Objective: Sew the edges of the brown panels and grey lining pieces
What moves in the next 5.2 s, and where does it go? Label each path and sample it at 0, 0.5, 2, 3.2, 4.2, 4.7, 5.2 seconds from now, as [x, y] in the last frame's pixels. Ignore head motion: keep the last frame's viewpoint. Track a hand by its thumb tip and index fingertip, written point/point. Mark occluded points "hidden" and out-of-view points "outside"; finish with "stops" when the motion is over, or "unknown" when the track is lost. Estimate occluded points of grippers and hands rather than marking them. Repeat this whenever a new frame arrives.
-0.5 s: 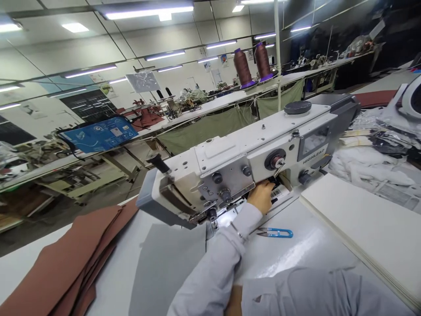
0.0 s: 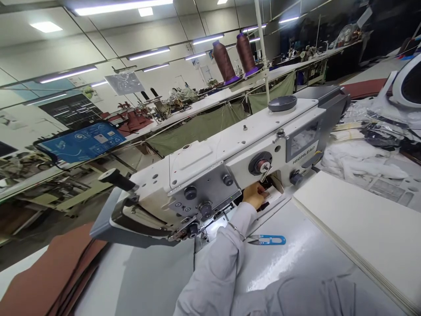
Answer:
brown panel with grey backing: [153, 283] [153, 283] outside outside [160, 265] [145, 308] outside
white barcode label: hidden [215, 279] [180, 279] [190, 259] hidden hidden outside
blue thread snips: [267, 240] [267, 240] [267, 240] [267, 240] [267, 240] [260, 239] [251, 281]
left hand: [265, 195]/[263, 193] [208, 267]/[216, 273] [185, 300]/[195, 276] [198, 273]/[205, 256] [189, 247]/[198, 238] unknown

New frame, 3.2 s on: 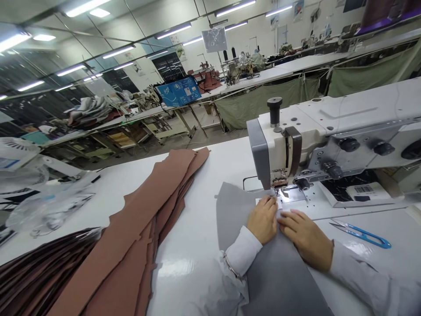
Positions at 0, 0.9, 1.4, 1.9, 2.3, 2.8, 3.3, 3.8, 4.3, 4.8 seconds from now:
brown panel with grey backing: [270, 263] [245, 194] [236, 215] [224, 242] [246, 311] [228, 306] [227, 307] [221, 281] [202, 273] [188, 267]
white barcode label: [270, 202] hidden hidden [248, 230] [243, 234] [241, 241] [241, 240] [251, 241] hidden hidden
blue thread snips: [362, 234] [362, 234] [350, 222] [342, 249] [293, 243] [256, 246] [255, 245] [282, 227] [311, 224] [333, 228]
left hand: [274, 215]/[282, 207] [266, 193]/[272, 190] unknown

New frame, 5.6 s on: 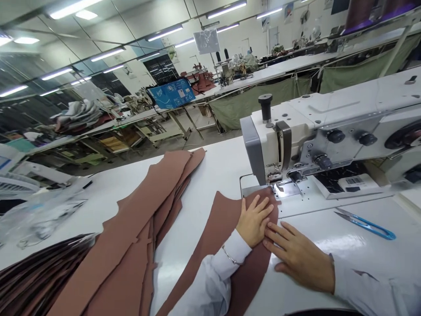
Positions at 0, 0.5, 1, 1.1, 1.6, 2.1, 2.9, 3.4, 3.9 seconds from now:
brown panel with grey backing: [227, 250] [231, 245] [231, 243] [231, 242] [233, 241] [240, 243] [244, 223] stops
left hand: [266, 218]/[274, 207] [268, 207]/[273, 197] [268, 206]/[274, 195] [268, 206]/[274, 195] [275, 215]/[280, 207] [275, 210]/[278, 202] [289, 210]/[275, 190] stops
right hand: [271, 271]/[263, 243] [276, 244]/[266, 230] [277, 240]/[268, 228] [276, 243]/[268, 231] [276, 252]/[273, 248] [282, 242]/[277, 243] outside outside outside

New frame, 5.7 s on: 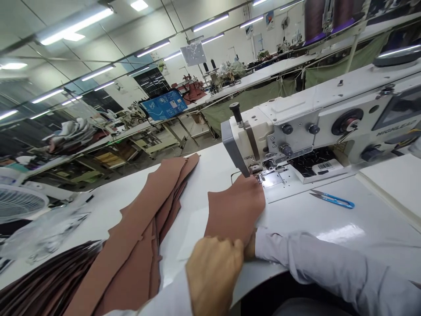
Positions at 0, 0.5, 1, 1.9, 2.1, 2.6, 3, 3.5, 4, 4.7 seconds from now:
thin white lining sheet: [247, 240] [201, 231] [203, 226] [203, 227] [203, 225] [205, 221] [205, 221] [203, 222] [203, 223] [202, 225]
left hand: [217, 262]/[231, 258] [250, 246]/[262, 222] [249, 247]/[263, 223] [261, 218]/[259, 201] [271, 223]/[263, 202] [256, 214]/[260, 199] [257, 215]/[262, 201] [259, 217]/[264, 204] [257, 231]/[263, 208] [267, 225]/[265, 212]

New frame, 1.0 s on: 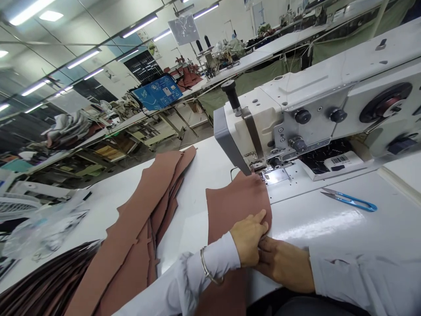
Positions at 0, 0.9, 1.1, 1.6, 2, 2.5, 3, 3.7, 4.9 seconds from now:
brown panel with grey backing: [234, 230] [236, 229] [236, 227] [234, 227] [235, 227] [235, 228] [235, 228] [235, 229] [235, 217]
thin white lining sheet: [199, 235] [199, 234] [200, 231] [201, 228] [202, 227] [200, 228] [200, 228] [199, 231] [200, 226]
left hand: [252, 257]/[268, 226] [265, 221]/[263, 201] [277, 228]/[267, 203] [259, 218]/[263, 198] [261, 218]/[266, 201] [263, 220]/[268, 204] [262, 237]/[268, 209] [273, 230]/[270, 215] [269, 212]/[268, 190]
right hand: [259, 268]/[248, 263] [260, 270]/[259, 270] [260, 269]/[260, 270] [254, 267]/[249, 265] [252, 264]/[244, 260] [247, 271]/[245, 262] [257, 267]/[255, 266] [261, 269]/[260, 271] [259, 251]/[261, 255]

